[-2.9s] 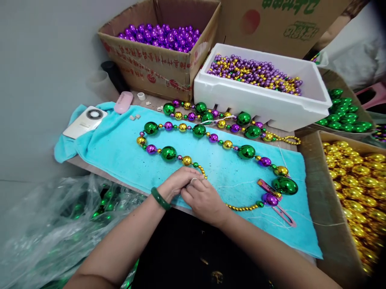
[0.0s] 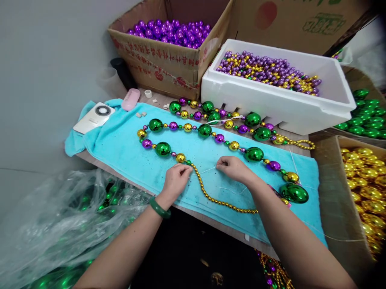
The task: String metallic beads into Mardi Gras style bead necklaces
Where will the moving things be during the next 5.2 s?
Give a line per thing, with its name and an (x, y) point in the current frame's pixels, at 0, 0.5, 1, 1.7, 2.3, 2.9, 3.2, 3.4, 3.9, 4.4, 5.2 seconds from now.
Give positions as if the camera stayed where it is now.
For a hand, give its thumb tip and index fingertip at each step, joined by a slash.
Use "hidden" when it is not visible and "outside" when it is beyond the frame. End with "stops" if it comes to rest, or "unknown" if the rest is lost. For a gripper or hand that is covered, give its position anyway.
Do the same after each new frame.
left hand: (192, 169)/(194, 171) (198, 168)/(200, 160) (200, 164)/(201, 168) (198, 166)/(199, 167) (195, 171)/(201, 168) (198, 171)/(201, 170) (193, 169)/(195, 169) (187, 172)/(189, 174) (180, 176)/(184, 180) (187, 172)/(186, 177) (196, 168)/(195, 173)
right hand: (217, 167)/(216, 169) (210, 162)/(206, 165) (206, 160)/(201, 156) (201, 169)/(196, 169) (202, 172)/(201, 174) (203, 169)/(201, 171) (205, 170)/(203, 171) (211, 168)/(209, 170) (223, 166)/(220, 168) (221, 163)/(223, 165) (203, 162)/(208, 165)

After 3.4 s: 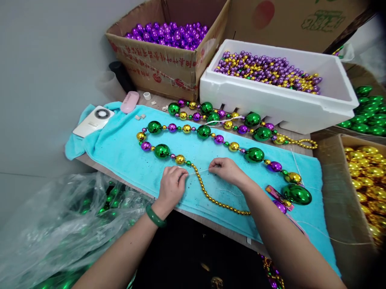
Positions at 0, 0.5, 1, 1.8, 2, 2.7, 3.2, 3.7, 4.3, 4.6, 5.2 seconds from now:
left hand: (186, 174)/(189, 176) (179, 178)/(184, 182) (186, 174)/(186, 179) (196, 170)/(194, 176) (195, 170)/(194, 175) (205, 172)/(207, 170) (203, 169)/(204, 170) (199, 171)/(202, 173) (201, 170)/(203, 167) (202, 171)/(210, 164) (200, 169)/(203, 168)
right hand: (211, 170)/(209, 171) (223, 167)/(221, 169) (221, 165)/(223, 167) (202, 164)/(207, 167) (205, 163)/(210, 166) (212, 159)/(212, 163) (206, 172)/(205, 175) (204, 175)/(202, 178) (205, 170)/(202, 173) (205, 168)/(201, 168) (208, 170)/(207, 171)

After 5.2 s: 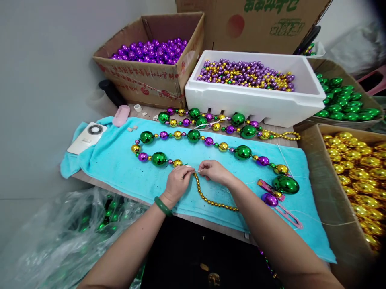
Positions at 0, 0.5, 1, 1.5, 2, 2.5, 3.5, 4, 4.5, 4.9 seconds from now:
green, purple and gold bead necklace: (209, 141) (209, 141) (209, 142) (212, 142) (244, 154) (239, 150) (228, 146) stops
pink thread snips: (289, 216) (289, 216) (289, 216) (289, 216) (289, 216) (289, 214) (282, 203) (286, 205) (283, 205) (283, 207)
left hand: (192, 171)/(196, 171) (189, 171)/(191, 171) (193, 170)/(194, 173) (197, 166)/(201, 163) (272, 194)/(271, 193) (270, 190)/(263, 191) (265, 189)/(262, 192) (266, 191)/(260, 195) stops
right hand: (200, 172)/(200, 173) (212, 169)/(213, 171) (199, 168)/(202, 170) (198, 174)/(197, 176) (307, 170)/(304, 166) (285, 214)/(289, 217) (273, 205)/(257, 200) (269, 207)/(259, 203) (269, 205)/(253, 199) (275, 204)/(259, 200)

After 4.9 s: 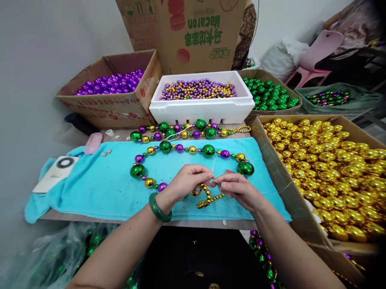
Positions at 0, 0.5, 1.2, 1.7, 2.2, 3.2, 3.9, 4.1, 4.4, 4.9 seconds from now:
pink thread snips: (217, 181) (255, 186) (264, 192) stops
pink lighter: (230, 172) (230, 172) (227, 173) (223, 178) (217, 178) (220, 177) (217, 182) (216, 182) (216, 182) (218, 176)
left hand: (214, 174)/(213, 180) (210, 169)/(208, 173) (207, 180)/(209, 160) (203, 184)/(205, 160) (204, 179)/(205, 159) (207, 183)/(207, 179) stops
right hand: (222, 183)/(215, 184) (253, 188)/(256, 185) (230, 173)/(228, 173) (214, 184)/(214, 182) (206, 184)/(209, 185) (214, 181)/(215, 179) (216, 169)/(213, 183) (215, 170)/(213, 184) (215, 170)/(213, 184) (218, 169)/(214, 176)

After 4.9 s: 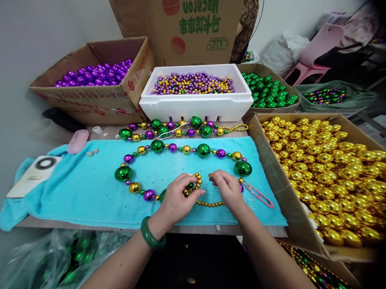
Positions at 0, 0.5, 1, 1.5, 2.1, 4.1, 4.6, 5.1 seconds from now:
green, purple and gold bead necklace: (173, 148) (170, 149) (164, 151) (154, 154) hidden hidden outside outside
left hand: (202, 189)/(200, 184) (186, 178)/(190, 170) (185, 183)/(188, 182) (175, 188)/(177, 169) (145, 171)/(148, 158) (201, 174)/(194, 171) unknown
right hand: (212, 173)/(208, 180) (188, 189)/(188, 180) (192, 184)/(187, 184) (212, 175)/(219, 177) unknown

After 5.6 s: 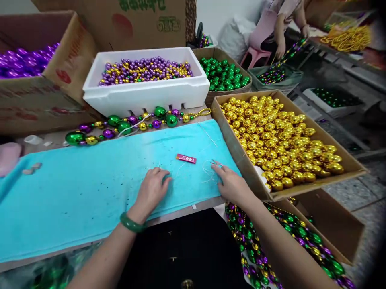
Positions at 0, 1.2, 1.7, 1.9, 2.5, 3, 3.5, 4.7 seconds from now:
white thread scraps: (208, 175) (173, 192) (170, 177) (162, 182) (162, 184) (201, 180) hidden hidden
left hand: (171, 178)/(170, 175) (172, 178)/(176, 175) (147, 174)/(151, 171) (138, 174)/(141, 171) (133, 181)/(137, 179) (134, 180)/(136, 179) (143, 178)/(144, 177) (142, 153)/(144, 155)
right hand: (221, 181)/(213, 168) (179, 197)/(173, 197) (176, 173)/(173, 175) (164, 175)/(161, 177) (162, 175)/(158, 177) (205, 178)/(206, 183) (230, 207)/(229, 210) (213, 135)/(213, 138)

